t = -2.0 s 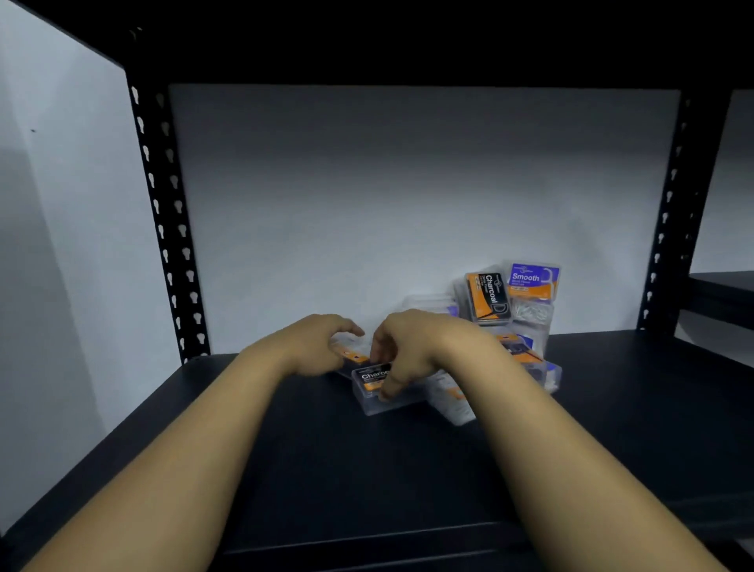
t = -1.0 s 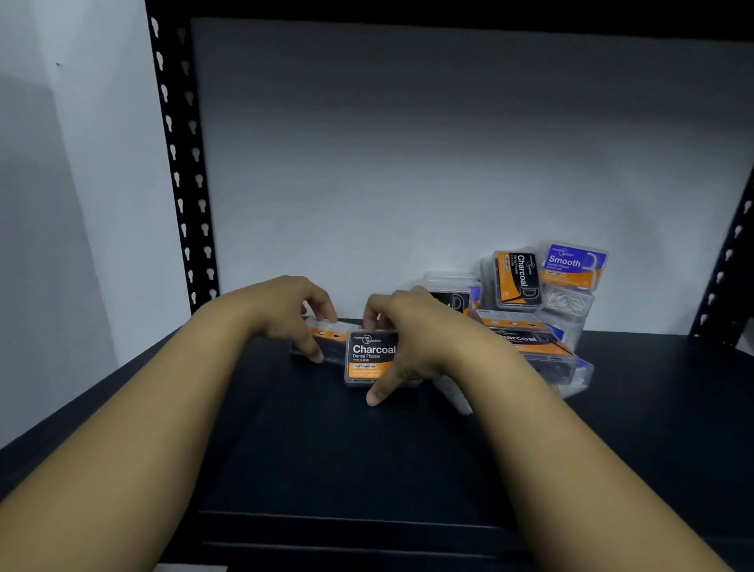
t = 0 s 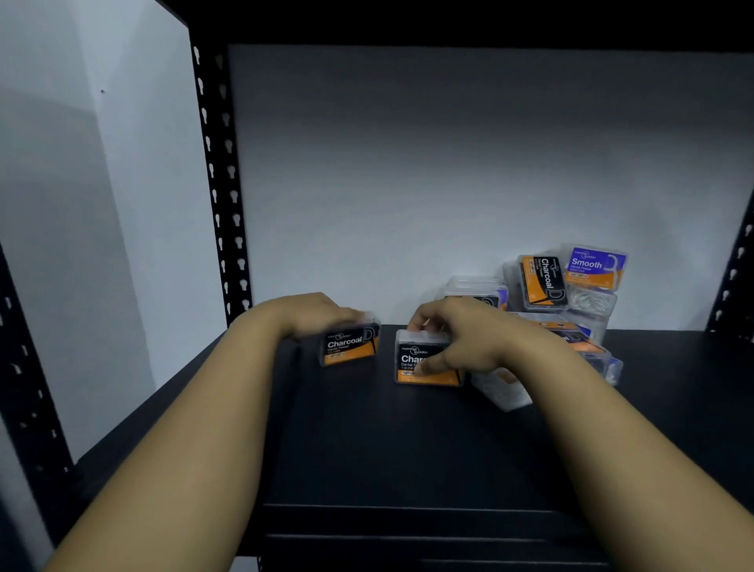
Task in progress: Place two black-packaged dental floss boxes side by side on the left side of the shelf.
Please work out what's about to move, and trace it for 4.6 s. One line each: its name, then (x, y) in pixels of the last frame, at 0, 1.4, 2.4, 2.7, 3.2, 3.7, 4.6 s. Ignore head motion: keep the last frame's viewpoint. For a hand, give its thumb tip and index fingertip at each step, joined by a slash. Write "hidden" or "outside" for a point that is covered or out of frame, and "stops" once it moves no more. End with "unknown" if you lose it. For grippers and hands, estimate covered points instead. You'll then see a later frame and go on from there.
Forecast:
black Charcoal floss box: (349, 342) (265, 394) (219, 416) (198, 421) (192, 424) stops
black Charcoal floss box: (428, 359) (378, 387) (318, 417) (288, 423) (283, 425) (283, 425) (302, 428)
left hand: (367, 313)/(345, 339) (304, 344)/(267, 379) (229, 436)/(240, 404) (215, 445)/(231, 402) (219, 451)/(233, 410) (222, 453)/(238, 414) (298, 366)/(302, 337)
right hand: (416, 369)/(407, 333) (347, 400)/(344, 366) (296, 429)/(276, 378) (265, 430)/(247, 378) (259, 439)/(258, 377) (260, 440)/(258, 387) (327, 372)/(337, 345)

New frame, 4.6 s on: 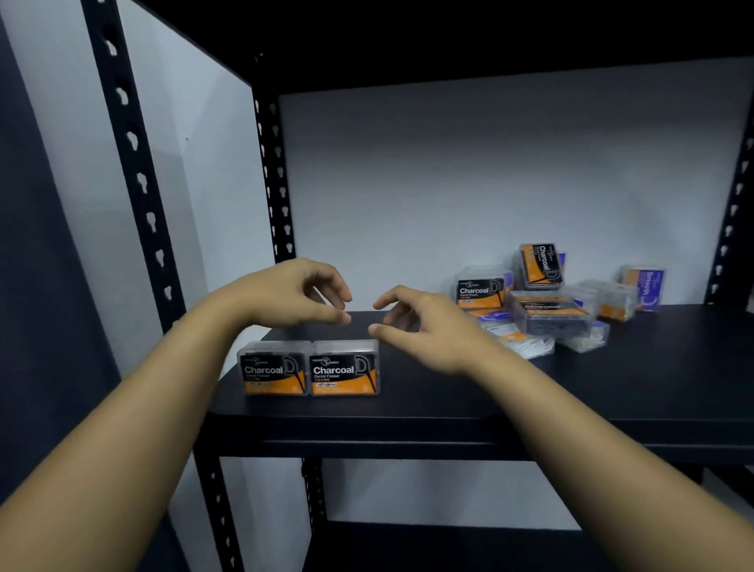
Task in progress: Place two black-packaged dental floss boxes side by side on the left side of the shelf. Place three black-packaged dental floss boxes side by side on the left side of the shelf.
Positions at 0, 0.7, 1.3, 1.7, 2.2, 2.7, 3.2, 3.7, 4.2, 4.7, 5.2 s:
black Charcoal floss box: (551, 315) (551, 315) (553, 318) (551, 316) (546, 317) (551, 314) (549, 294) (541, 309) (462, 347) (418, 364) (415, 366)
black Charcoal floss box: (479, 294) (479, 294) (479, 294) (480, 296) (485, 297) (491, 294) (488, 292) (478, 268) (389, 280) (308, 300) (298, 328)
left hand: (349, 323)/(351, 305) (476, 321)/(463, 319) (499, 288)/(499, 263) (486, 299)/(481, 262) (485, 297)/(484, 268) (494, 301)/(490, 277) (499, 289)/(488, 277) (501, 250)/(481, 247) (418, 274)/(401, 262) (328, 297)/(334, 279) (321, 335)/(327, 315)
right hand: (369, 328)/(374, 312) (513, 301)/(525, 298) (539, 303)/(539, 293) (549, 326)/(540, 303) (554, 339)/(535, 299) (559, 347)/(552, 295) (541, 329)/(543, 287) (518, 314)/(526, 290) (435, 350)/(441, 329) (389, 371)/(404, 354) (402, 363)/(392, 349)

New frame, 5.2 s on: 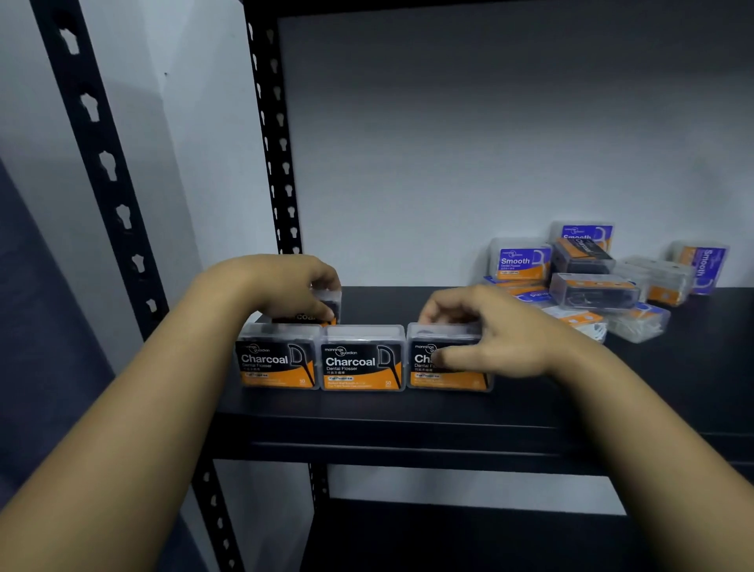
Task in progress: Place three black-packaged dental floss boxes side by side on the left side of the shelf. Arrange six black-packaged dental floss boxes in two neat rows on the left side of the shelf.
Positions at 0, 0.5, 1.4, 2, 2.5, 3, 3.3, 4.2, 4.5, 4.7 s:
left hand: (333, 316)/(339, 291) (325, 318)/(338, 294) (322, 318)/(331, 302) (322, 320)/(331, 303) (367, 291)/(365, 287) (489, 260)/(472, 253) (565, 261)/(540, 252) (635, 285)/(585, 279) (618, 308)/(576, 273) (617, 311)/(580, 278)
right hand: (436, 355)/(422, 337) (428, 355)/(422, 333) (428, 357)/(421, 337) (427, 356)/(421, 335) (445, 312)/(450, 305) (544, 269)/(558, 267) (609, 261)/(626, 260) (595, 240)/(620, 244) (581, 249)/(612, 256) (584, 260)/(613, 258)

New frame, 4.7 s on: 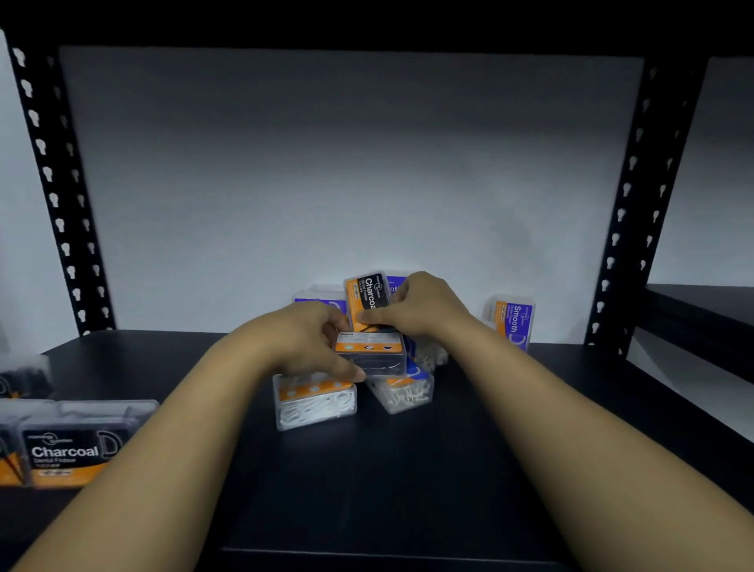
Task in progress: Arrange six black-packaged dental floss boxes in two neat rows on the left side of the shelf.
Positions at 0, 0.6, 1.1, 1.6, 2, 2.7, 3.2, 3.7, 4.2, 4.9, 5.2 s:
black Charcoal floss box: (371, 353) (359, 334) (346, 333) (351, 333) (341, 332) (336, 329) (286, 306) (141, 297) (39, 305) (81, 360) (73, 378)
black Charcoal floss box: (369, 301) (402, 294) (403, 306) (403, 304) (404, 311) (414, 319) (386, 308) (264, 302) (157, 313) (155, 367) (150, 380)
left hand: (363, 377)/(352, 336) (360, 300)/(326, 341) (329, 293)/(303, 333) (376, 320)/(361, 285) (361, 328)/(359, 299) (366, 313)/(361, 303) (320, 281)/(318, 261) (176, 276)/(196, 255) (64, 295)/(96, 266) (94, 359)/(126, 326) (79, 392)/(114, 358)
right hand: (356, 316)/(393, 314) (398, 293)/(416, 276) (397, 300)/(412, 284) (392, 303)/(391, 262) (400, 315)/(386, 275) (390, 312)/(393, 285) (354, 306)/(364, 280) (224, 300)/(236, 267) (109, 312)/(136, 279) (117, 375)/(139, 349) (115, 390)/(134, 367)

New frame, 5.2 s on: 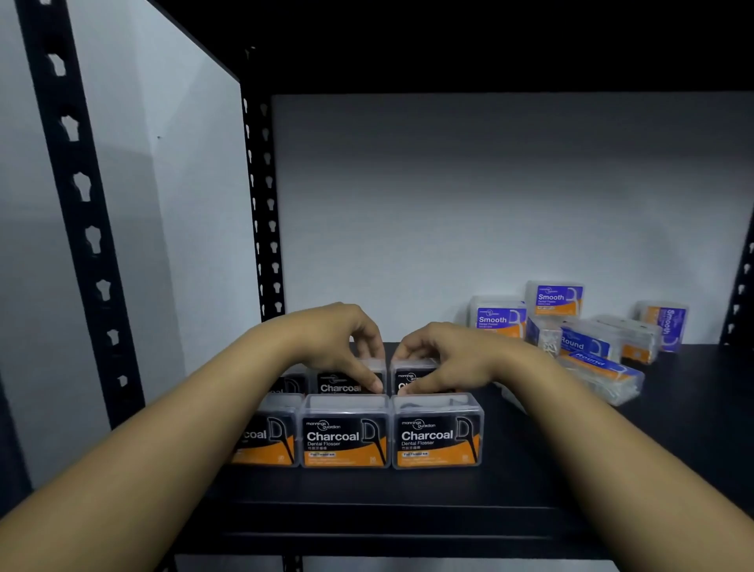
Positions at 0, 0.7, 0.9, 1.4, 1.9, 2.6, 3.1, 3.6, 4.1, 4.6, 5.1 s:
black Charcoal floss box: (265, 433) (265, 433) (265, 433) (265, 433) (265, 433) (265, 433) (255, 440) (260, 445) (246, 460) (237, 469) (231, 472)
black Charcoal floss box: (345, 433) (345, 433) (345, 433) (345, 433) (345, 433) (345, 433) (345, 434) (343, 439) (333, 450) (325, 456) (320, 461)
black Charcoal floss box: (437, 432) (437, 432) (437, 432) (437, 432) (437, 432) (437, 432) (437, 438) (435, 443) (427, 454) (423, 461) (420, 468)
black Charcoal floss box: (289, 382) (273, 381) (272, 381) (273, 382) (274, 384) (269, 390) hidden hidden hidden hidden hidden
black Charcoal floss box: (351, 380) (350, 379) (350, 379) (350, 379) (350, 379) (350, 385) (346, 386) (345, 391) (333, 399) (329, 401) (323, 404)
left hand: (385, 390)/(384, 362) (309, 395)/(317, 371) (315, 393)/(328, 366) (326, 337)/(328, 339) (334, 345)/(304, 366) (347, 368)/(313, 394) (336, 365)/(310, 398) (326, 368)/(315, 392) (312, 376)/(309, 391) (308, 379)/(306, 395) (305, 383)/(303, 401)
right hand: (399, 389)/(394, 370) (399, 383)/(393, 368) (397, 381)/(387, 366) (378, 347)/(378, 354) (357, 358)/(371, 369) (366, 366)/(381, 369) (354, 378)/(372, 387) (352, 387)/(379, 398) (346, 388)/(375, 408) (346, 386)/(371, 409) (330, 394)/(365, 413)

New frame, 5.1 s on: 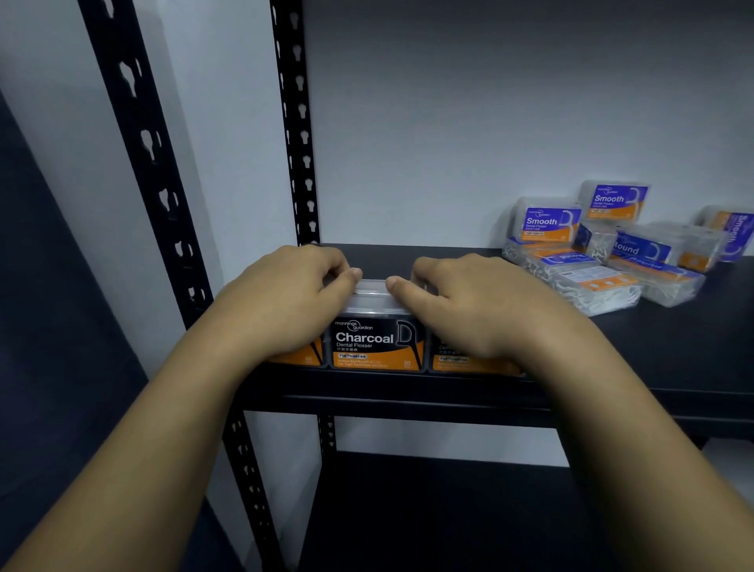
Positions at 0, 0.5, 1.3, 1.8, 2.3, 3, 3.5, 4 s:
black Charcoal floss box: (291, 344) (289, 347) (289, 346) (276, 339) stops
left hand: (359, 264)/(354, 285) (359, 258)/(342, 295) (365, 260)/(345, 291) (386, 273)/(367, 284) (336, 343)/(350, 284) (330, 349)/(353, 294) (331, 350)/(355, 293) (374, 307)/(383, 258)
right hand: (388, 273)/(418, 297) (387, 275)/(416, 300) (390, 276)/(420, 302) (377, 280)/(414, 303) (403, 354)/(409, 292) (402, 350)/(411, 294) (402, 351)/(413, 296) (417, 328)/(415, 265)

